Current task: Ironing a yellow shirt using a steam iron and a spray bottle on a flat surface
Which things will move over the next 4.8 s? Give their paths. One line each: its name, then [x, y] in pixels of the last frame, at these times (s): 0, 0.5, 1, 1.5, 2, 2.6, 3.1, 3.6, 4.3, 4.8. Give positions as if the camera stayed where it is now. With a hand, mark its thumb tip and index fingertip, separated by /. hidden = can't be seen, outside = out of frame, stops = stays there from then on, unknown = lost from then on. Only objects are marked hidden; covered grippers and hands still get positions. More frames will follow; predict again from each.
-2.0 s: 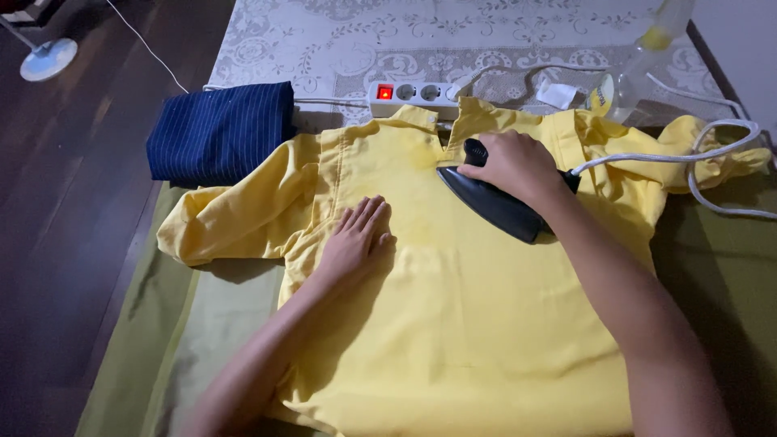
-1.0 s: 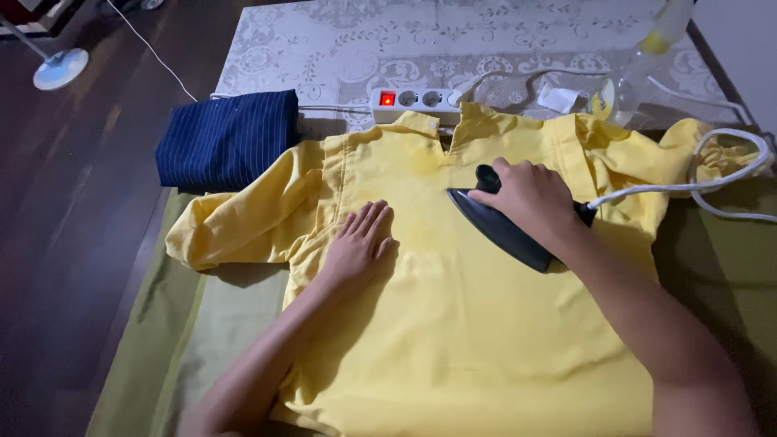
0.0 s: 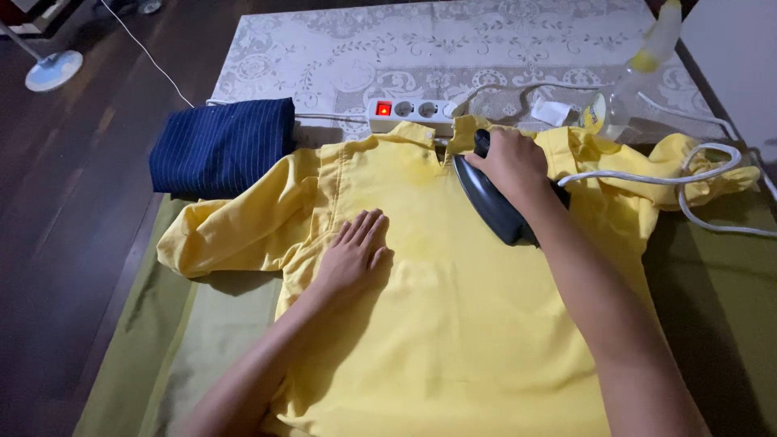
black steam iron: [506, 195] [516, 232] [509, 194] [514, 208] [537, 246] [538, 218] [556, 198] [562, 227] [573, 226] [513, 208]
right hand: [467, 159]/[496, 146] [475, 197]/[509, 185] [468, 160]/[500, 147] [472, 173]/[504, 159] [495, 216]/[529, 196] [503, 177]/[539, 159] [521, 160]/[554, 142] [525, 190]/[564, 173] [535, 190]/[569, 174] [477, 200]/[497, 169]

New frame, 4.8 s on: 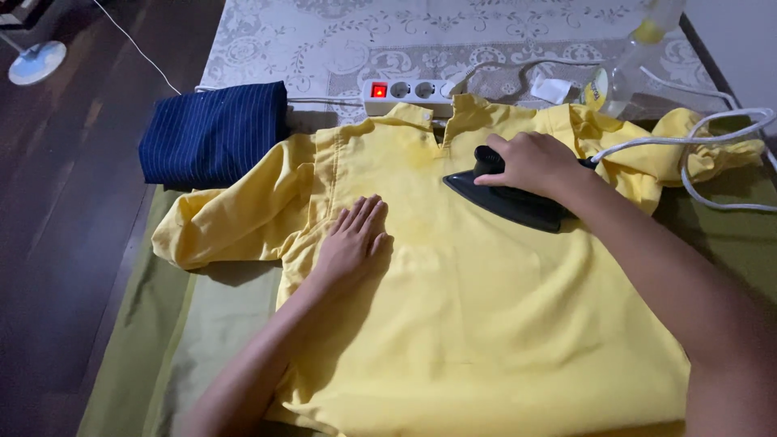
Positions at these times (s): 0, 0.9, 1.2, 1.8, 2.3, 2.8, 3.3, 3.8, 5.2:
black steam iron: [515, 192] [592, 243] [585, 241] [465, 200] [417, 183] [406, 186] [402, 185] [403, 190] [398, 227]
left hand: [382, 237]/[380, 205] [383, 239]/[381, 206] [382, 239]/[378, 205] [380, 236]/[360, 199] [376, 235]/[334, 194] [361, 230]/[320, 190] [364, 236]/[323, 190] [364, 235]/[322, 191] [308, 246]/[327, 200]
right hand: [478, 184]/[498, 153] [558, 234]/[580, 203] [546, 229]/[570, 200] [426, 196]/[443, 162] [375, 175]/[391, 144] [363, 182]/[377, 149] [360, 180]/[373, 146] [365, 194]/[371, 157] [361, 233]/[367, 199]

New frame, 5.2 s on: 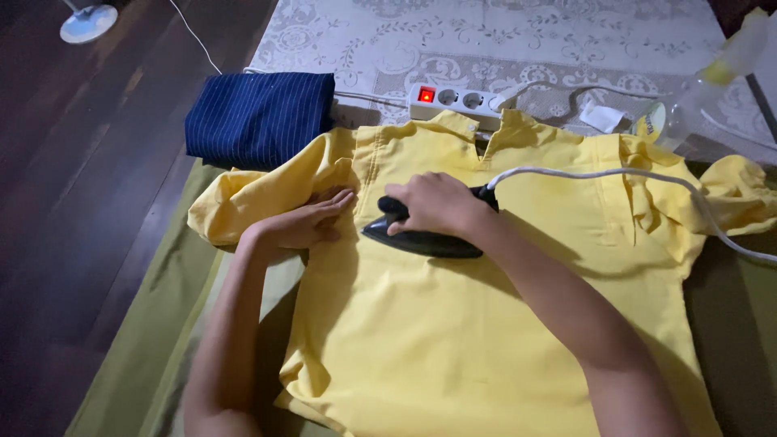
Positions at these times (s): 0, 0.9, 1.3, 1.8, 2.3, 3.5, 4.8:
black steam iron: [429, 231] [439, 246] [429, 225] [412, 236] [391, 237] [413, 252] [424, 242]
left hand: [336, 238]/[360, 194] [343, 235]/[357, 196] [337, 242]/[335, 207] [314, 250]/[303, 243] [312, 266]/[300, 265] [314, 269]/[303, 270] [315, 269]/[302, 271]
right hand: [392, 232]/[401, 199] [400, 250]/[408, 217] [389, 222]/[405, 187] [373, 242]/[381, 206] [353, 246]/[359, 210] [372, 257]/[377, 221] [384, 245]/[390, 211]

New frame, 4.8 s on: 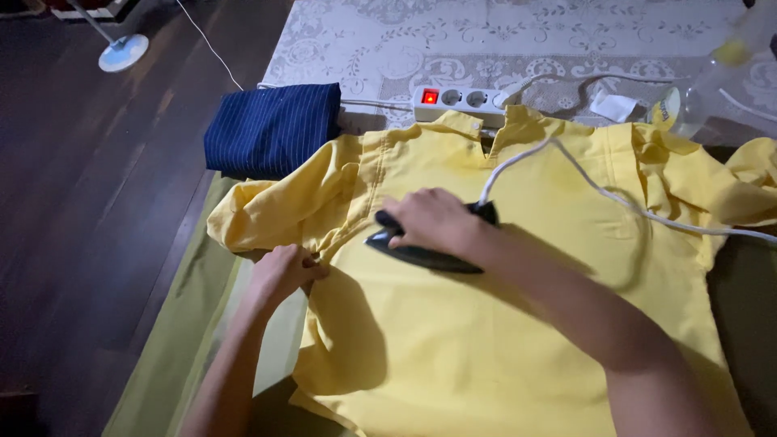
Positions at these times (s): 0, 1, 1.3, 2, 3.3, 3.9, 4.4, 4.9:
black steam iron: [431, 243] [496, 251] [508, 222] [488, 252] [446, 209] [455, 236] [450, 206] [467, 223]
left hand: [326, 273]/[314, 276] [374, 258]/[371, 224] stops
right hand: [391, 247]/[396, 214] [453, 251]/[469, 219] [469, 215]/[488, 183] [447, 252]/[460, 218] [403, 190]/[421, 166] [411, 216]/[429, 192] [409, 189]/[429, 164] [426, 202]/[448, 177]

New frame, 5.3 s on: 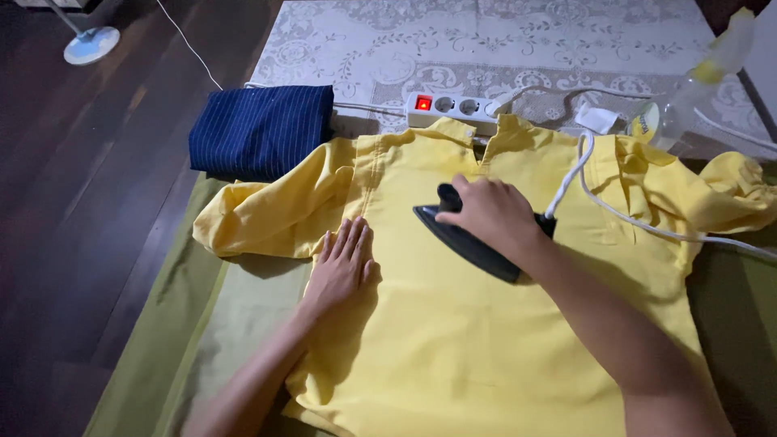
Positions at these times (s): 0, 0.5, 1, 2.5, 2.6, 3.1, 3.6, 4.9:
black steam iron: [482, 237] [476, 208] [536, 251] [549, 190] [551, 196] [549, 205] [543, 193] [552, 212]
left hand: [370, 263]/[365, 228] [371, 262]/[366, 227] [372, 262]/[368, 228] [470, 233]/[461, 194] [470, 234]/[462, 196] [468, 236]/[473, 204] [468, 243]/[478, 227] [467, 246]/[477, 228]
right hand: [440, 218]/[463, 193] [434, 184]/[460, 158] [492, 220]/[526, 197] [511, 157]/[545, 141] [512, 162]/[545, 141] [511, 171]/[546, 156] [507, 161]/[539, 144] [512, 180]/[546, 159]

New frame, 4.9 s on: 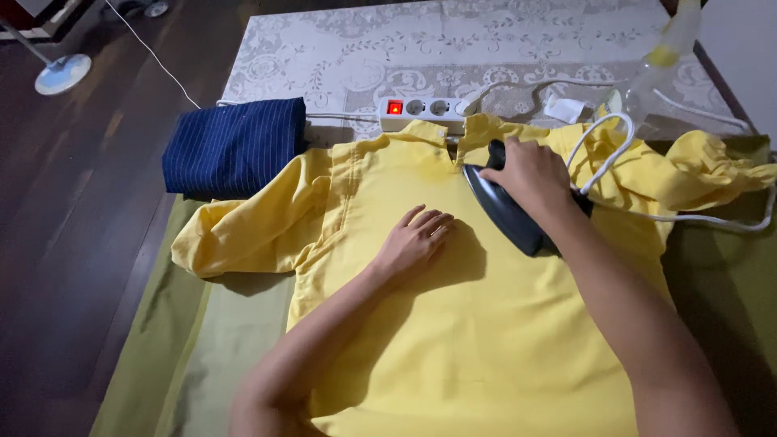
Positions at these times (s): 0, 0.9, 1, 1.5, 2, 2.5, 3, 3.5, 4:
black steam iron: [522, 204] [532, 202] [532, 197] [531, 182] [551, 223] [545, 188] [559, 212] [560, 192] [567, 217]
right hand: [481, 176]/[512, 153] [492, 170]/[531, 145] [493, 164]/[532, 142] [499, 150]/[533, 134] [511, 186]/[551, 171] [520, 147]/[558, 132] [534, 169]/[569, 156] [545, 144]/[580, 132] [541, 173]/[578, 161]

